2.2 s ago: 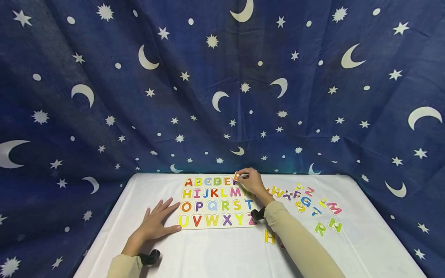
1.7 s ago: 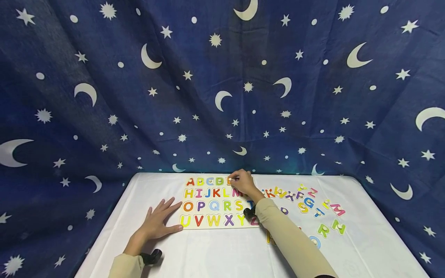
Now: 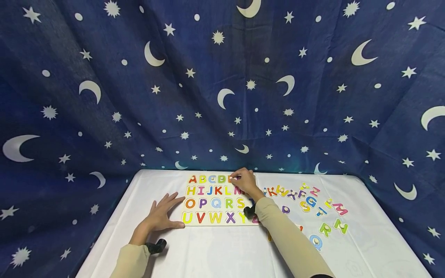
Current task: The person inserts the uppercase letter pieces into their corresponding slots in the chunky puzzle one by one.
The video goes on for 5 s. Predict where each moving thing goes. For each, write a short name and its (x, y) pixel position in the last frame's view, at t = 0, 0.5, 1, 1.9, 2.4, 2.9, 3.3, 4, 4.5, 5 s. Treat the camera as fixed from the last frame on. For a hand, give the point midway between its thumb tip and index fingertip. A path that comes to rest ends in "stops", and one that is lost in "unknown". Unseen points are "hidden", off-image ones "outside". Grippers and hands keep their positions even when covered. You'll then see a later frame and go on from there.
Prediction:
purple letter F piece: (302, 195) (302, 195) (302, 195) (302, 195) (303, 194) (302, 194) (302, 190) (280, 180) (260, 175) (243, 177)
right hand: (231, 180) (243, 178) (288, 179) (312, 190) (306, 196) (306, 197) (307, 192) (283, 180) (262, 176) (245, 176)

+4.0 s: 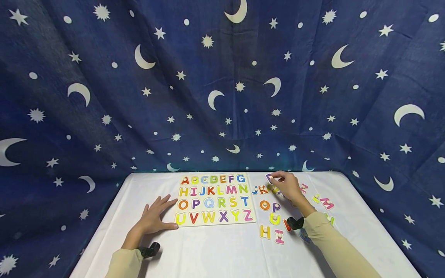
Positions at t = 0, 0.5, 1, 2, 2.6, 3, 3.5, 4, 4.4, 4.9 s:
purple letter F piece: (270, 178) (250, 174) (234, 176) (231, 178) stops
right hand: (273, 178) (252, 174) (236, 176) (232, 179) (233, 179) (247, 181) (277, 182) (298, 192) (302, 198) (303, 198)

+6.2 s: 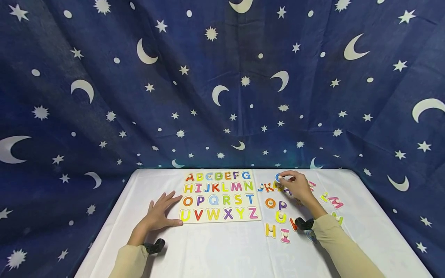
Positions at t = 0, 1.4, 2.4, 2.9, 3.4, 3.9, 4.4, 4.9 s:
blue letter G piece: (280, 178) (246, 175) stops
right hand: (281, 178) (246, 175) (247, 174) (258, 178) (266, 199) (272, 228) (272, 233) (272, 232)

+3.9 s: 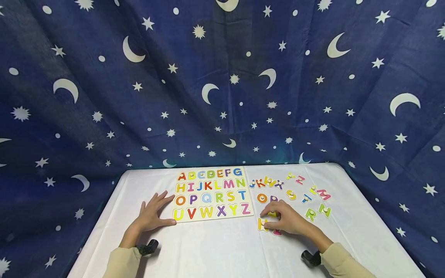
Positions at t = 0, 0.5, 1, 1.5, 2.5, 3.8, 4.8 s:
yellow letter H piece: (263, 224) (263, 224) (263, 224) (260, 223) (218, 188) (180, 187) (180, 188)
right hand: (264, 223) (264, 227) (264, 227) (262, 226) (219, 191) (181, 188) (180, 188)

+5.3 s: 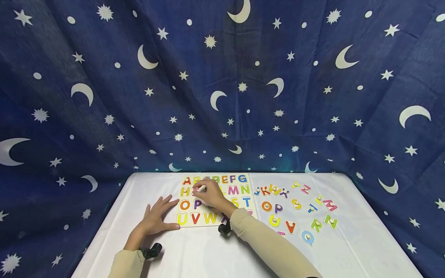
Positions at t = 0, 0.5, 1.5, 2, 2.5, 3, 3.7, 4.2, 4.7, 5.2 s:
pink letter I piece: (281, 234) (281, 234) (281, 234) (281, 234) (282, 237) (281, 237) (251, 207) (229, 196) (210, 190) (198, 190)
right hand: (194, 191) (218, 195) (277, 229) (281, 238) (282, 239) (282, 238) (253, 207) (229, 195) (211, 189) (199, 190)

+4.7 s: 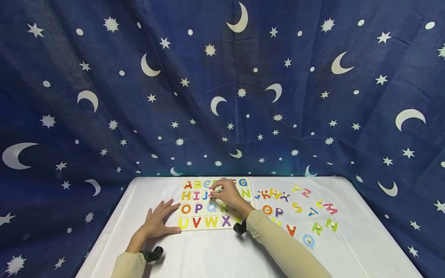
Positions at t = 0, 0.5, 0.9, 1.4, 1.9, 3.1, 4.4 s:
pink letter I piece: (211, 193) (199, 194) stops
right hand: (211, 192) (200, 193) (196, 196) (195, 196) (195, 196) (238, 191) (262, 194)

